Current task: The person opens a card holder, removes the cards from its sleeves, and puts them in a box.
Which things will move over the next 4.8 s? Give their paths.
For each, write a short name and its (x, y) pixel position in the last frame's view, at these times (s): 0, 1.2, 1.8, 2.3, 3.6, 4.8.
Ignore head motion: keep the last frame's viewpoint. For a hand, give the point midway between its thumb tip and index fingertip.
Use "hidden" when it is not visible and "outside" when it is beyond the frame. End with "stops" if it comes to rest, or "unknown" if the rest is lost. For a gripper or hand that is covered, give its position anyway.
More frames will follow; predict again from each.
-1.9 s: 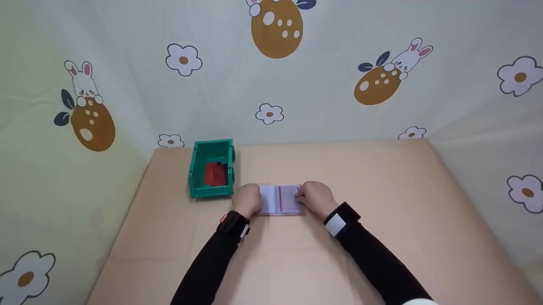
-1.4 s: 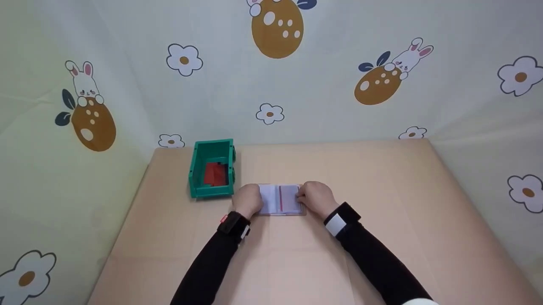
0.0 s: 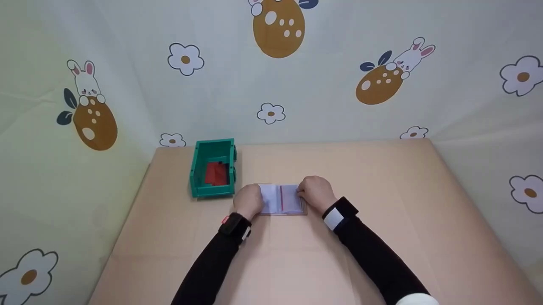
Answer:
left hand: (255, 202) (255, 204) (262, 201) (280, 208) (262, 202) (254, 207)

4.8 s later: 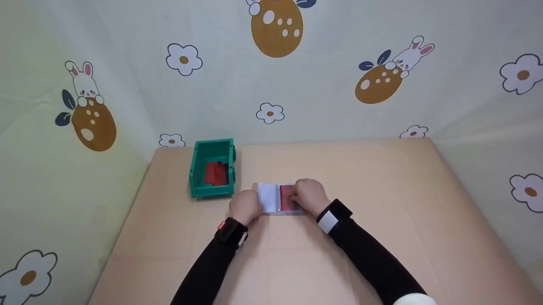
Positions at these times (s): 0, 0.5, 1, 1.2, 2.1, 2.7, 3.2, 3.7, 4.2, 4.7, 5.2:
red card with black stripe: (290, 197) (290, 197) (290, 197) (290, 197) (290, 197) (290, 197) (290, 197) (290, 198) (289, 197) (278, 196) (270, 194)
left hand: (253, 207) (252, 205) (251, 205) (252, 204) (252, 204) (259, 199) (273, 202) (275, 202) (276, 202) (265, 201) (256, 199)

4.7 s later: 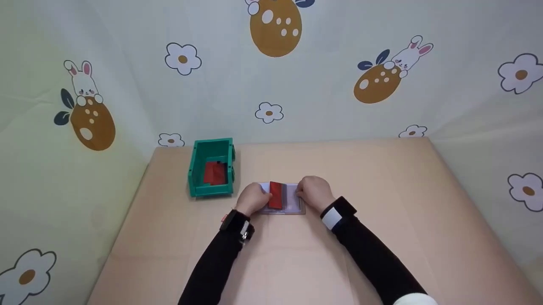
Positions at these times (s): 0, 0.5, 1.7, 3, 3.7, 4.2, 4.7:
red card with black stripe: (277, 196) (269, 194) (209, 167) (216, 171) stops
left hand: (264, 200) (255, 198) (195, 172) (214, 174) (257, 199) stops

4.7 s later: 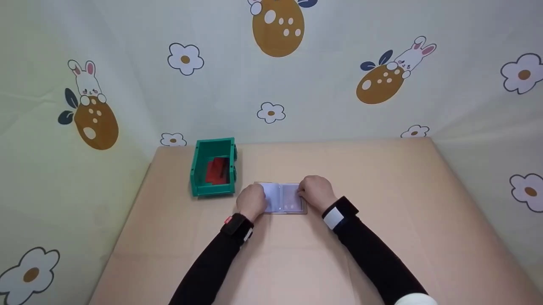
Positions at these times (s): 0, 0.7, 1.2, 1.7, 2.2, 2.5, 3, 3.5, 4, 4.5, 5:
left hand: (258, 203) (258, 202) (257, 202) (258, 202) (257, 200) (274, 201) (284, 206) (282, 206) (268, 203) (252, 205) (251, 209)

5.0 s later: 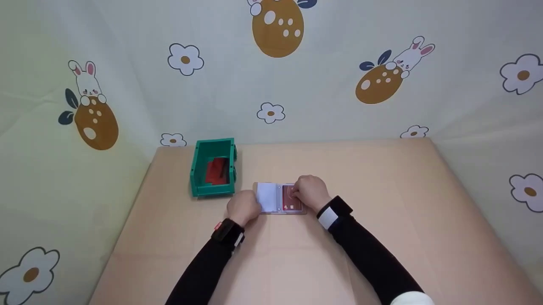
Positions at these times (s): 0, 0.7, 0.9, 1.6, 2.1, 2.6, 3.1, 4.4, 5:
left hand: (251, 209) (250, 206) (250, 206) (249, 206) (249, 207) (252, 203) (274, 199) stops

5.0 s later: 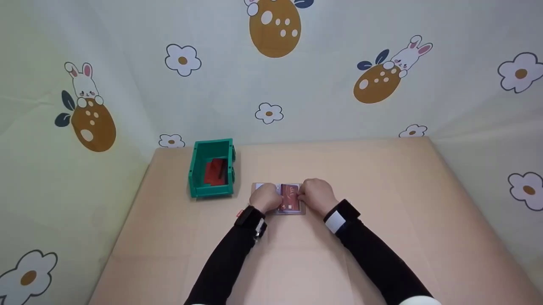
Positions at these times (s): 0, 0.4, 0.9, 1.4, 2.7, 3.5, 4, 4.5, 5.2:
red VIP card with gold lettering: (289, 197) (281, 196) (272, 193) (273, 191) (212, 167) (214, 172) stops
left hand: (275, 202) (268, 201) (258, 198) (258, 196) (197, 170) (200, 174) (212, 175) (250, 188) (255, 201)

